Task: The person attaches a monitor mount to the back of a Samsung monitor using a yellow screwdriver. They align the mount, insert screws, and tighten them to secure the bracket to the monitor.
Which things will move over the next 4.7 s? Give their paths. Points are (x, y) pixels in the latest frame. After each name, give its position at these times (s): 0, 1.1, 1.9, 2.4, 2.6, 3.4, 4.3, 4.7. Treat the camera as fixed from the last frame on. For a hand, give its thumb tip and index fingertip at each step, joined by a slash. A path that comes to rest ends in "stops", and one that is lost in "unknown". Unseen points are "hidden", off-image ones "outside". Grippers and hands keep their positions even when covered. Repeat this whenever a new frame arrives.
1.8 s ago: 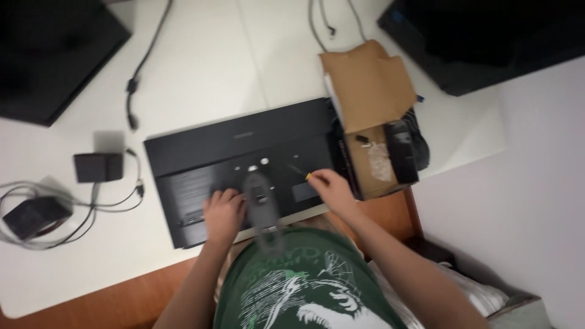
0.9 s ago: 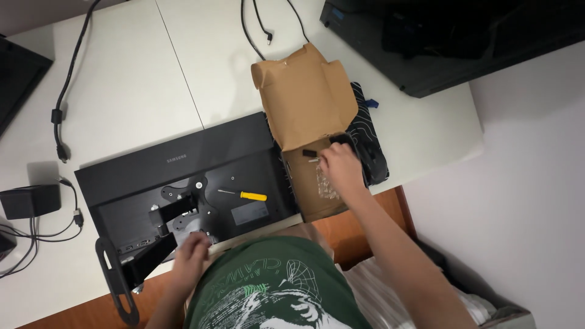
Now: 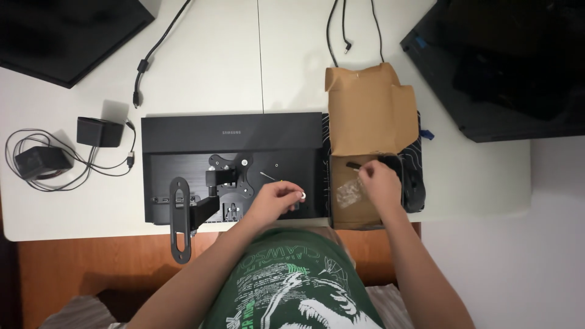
small silver screw: (356, 170) (295, 195) hidden hidden hidden (292, 184) (287, 188) (287, 189)
small silver washer: (303, 195) (287, 195) (277, 193) (277, 189) (282, 187) stops
left hand: (299, 195)/(303, 194) (283, 194)/(287, 193) (275, 193)/(276, 190) (274, 189)/(278, 183) (278, 186)/(284, 180) stops
right hand: (359, 172)/(365, 172) (299, 195)/(298, 194) (285, 165)/(286, 163) (292, 164)/(293, 162) (293, 180)/(293, 182) (292, 185)/(297, 181) (289, 192)/(288, 184) (287, 194)/(288, 188)

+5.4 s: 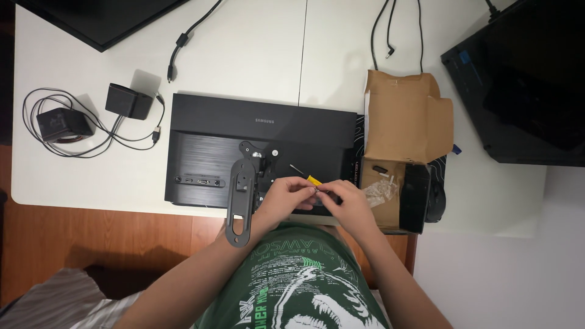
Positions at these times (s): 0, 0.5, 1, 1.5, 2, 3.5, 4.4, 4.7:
black monitor mount arm: (245, 189) (245, 189) (245, 189) (245, 189) (245, 189) (276, 214) (270, 216) (270, 216)
small silver screw: (317, 189) (316, 187) (315, 190) (317, 187) (320, 180) hidden (252, 200) (251, 202)
small silver washer: hidden hidden (315, 188) (316, 186) (319, 180) hidden hidden (251, 202)
left hand: (312, 188)/(317, 188) (312, 188)/(315, 187) (311, 186)/(314, 184) (314, 187)/(318, 185) (314, 182)/(318, 178) (282, 231)/(285, 226) (246, 199)/(250, 198) (245, 201)/(250, 201)
right hand: (319, 196)/(320, 189) (318, 192)/(320, 186) (317, 194)/(320, 188) (319, 193)/(321, 186) (324, 187)/(324, 181) (289, 228)/(289, 222) (252, 201)/(255, 200) (253, 203)/(256, 202)

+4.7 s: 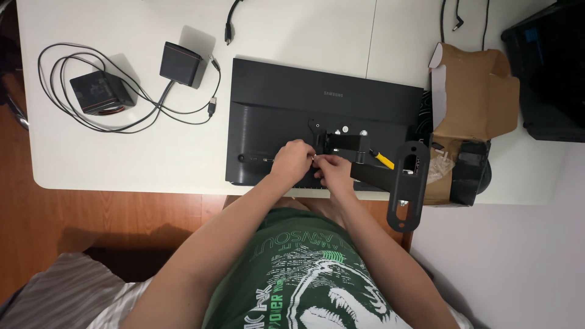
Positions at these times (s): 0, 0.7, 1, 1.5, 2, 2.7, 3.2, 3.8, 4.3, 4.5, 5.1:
yellow screwdriver: (379, 157) (379, 157) (379, 157) (379, 157) (379, 157) (379, 157) (379, 157) (379, 155) (363, 180) (359, 190) (331, 166)
black monitor mount arm: (370, 172) (370, 172) (370, 172) (370, 172) (370, 172) (370, 172) (370, 172) (357, 171) (346, 168) (349, 167) (368, 173)
right hand: (317, 159)/(315, 158) (319, 158)/(316, 159) (321, 158)/(317, 159) (320, 159)/(317, 160) (325, 159)/(322, 162) (319, 159)/(319, 163) (338, 166)/(340, 170) (381, 160)/(385, 150) (370, 187)/(371, 180) (354, 191)/(356, 182) (332, 175)/(334, 164)

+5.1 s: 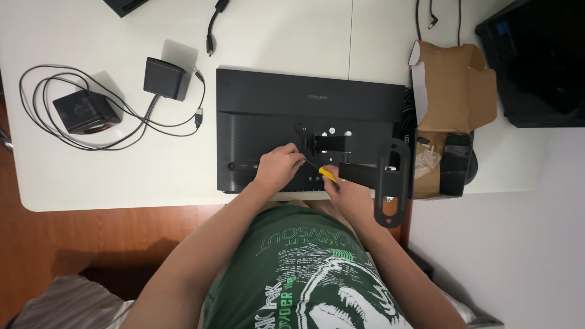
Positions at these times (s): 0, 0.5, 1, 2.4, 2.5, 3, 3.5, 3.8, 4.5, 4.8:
left hand: (301, 164)/(302, 159) (301, 161)/(301, 160) (300, 162)/(301, 160) (301, 162)/(301, 163) (301, 163)/(301, 163) (308, 171)/(313, 160) (302, 164)/(318, 157) (312, 171)/(318, 162) (294, 160)/(307, 150) (302, 160)/(309, 153)
right hand: (324, 179)/(326, 168) (322, 178)/(322, 167) (321, 179)/(319, 167) (306, 189)/(313, 159) (304, 196)/(311, 162) (306, 175)/(320, 164) (316, 179)/(321, 164) (312, 172)/(325, 180) (312, 179)/(318, 163) (310, 167)/(314, 158)

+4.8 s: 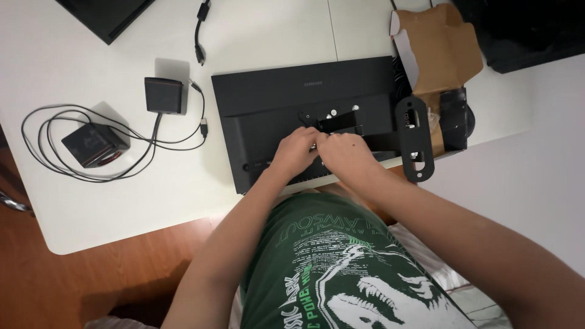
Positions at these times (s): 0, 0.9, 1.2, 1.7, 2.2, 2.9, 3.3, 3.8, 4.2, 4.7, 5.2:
yellow screwdriver: hidden hidden hidden hidden hidden (318, 146) (318, 146) (319, 145) (319, 145) (317, 144) (361, 140)
left hand: (318, 151)/(323, 142) (317, 150)/(327, 133) (319, 148)/(321, 142) (317, 148)/(318, 141) (318, 154)/(322, 142) (318, 155)/(320, 143) (309, 149)/(317, 144) (308, 150)/(313, 148) (305, 152)/(306, 143) stops
right hand: (328, 154)/(329, 144) (335, 150)/(329, 140) (335, 149)/(334, 143) (329, 149)/(332, 145) (329, 152)/(333, 150) (330, 152)/(335, 151) (327, 155)/(332, 155) (325, 156)/(329, 152) (333, 153)/(340, 157) stops

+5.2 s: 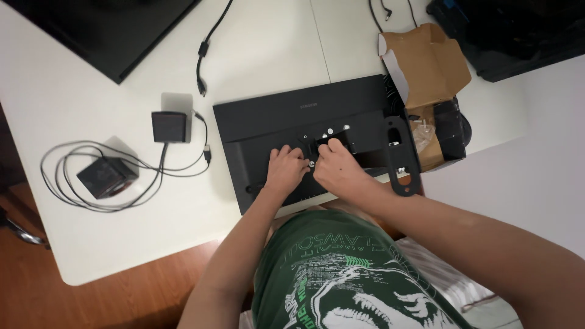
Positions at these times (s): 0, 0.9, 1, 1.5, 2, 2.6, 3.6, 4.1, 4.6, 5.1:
yellow screwdriver: (359, 157) (429, 146) (409, 146) (390, 143) (373, 140) (405, 146) (429, 121) (449, 101) (409, 84) (418, 84)
small silver screw: hidden hidden (357, 140) (357, 140) hidden hidden hidden (404, 102) (367, 93) (372, 83)
small silver washer: hidden hidden hidden hidden hidden hidden hidden (363, 89) (367, 90) (376, 79)
left hand: (308, 168)/(307, 164) (319, 183)/(323, 175) (349, 170)/(354, 162) (384, 144)/(387, 135) (383, 148)/(387, 137) (391, 150)/(392, 136) (318, 133)/(321, 134) (362, 91)/(363, 89) (363, 91)/(367, 86) (364, 89)/(376, 82)
right hand: (328, 172)/(335, 173) (425, 150)/(423, 142) (408, 151)/(403, 135) (387, 149)/(385, 150) (377, 142)/(377, 140) (397, 146)/(394, 145) (374, 182)/(379, 188) (417, 105)/(422, 99) (373, 97)/(382, 90) (377, 85)/(386, 72)

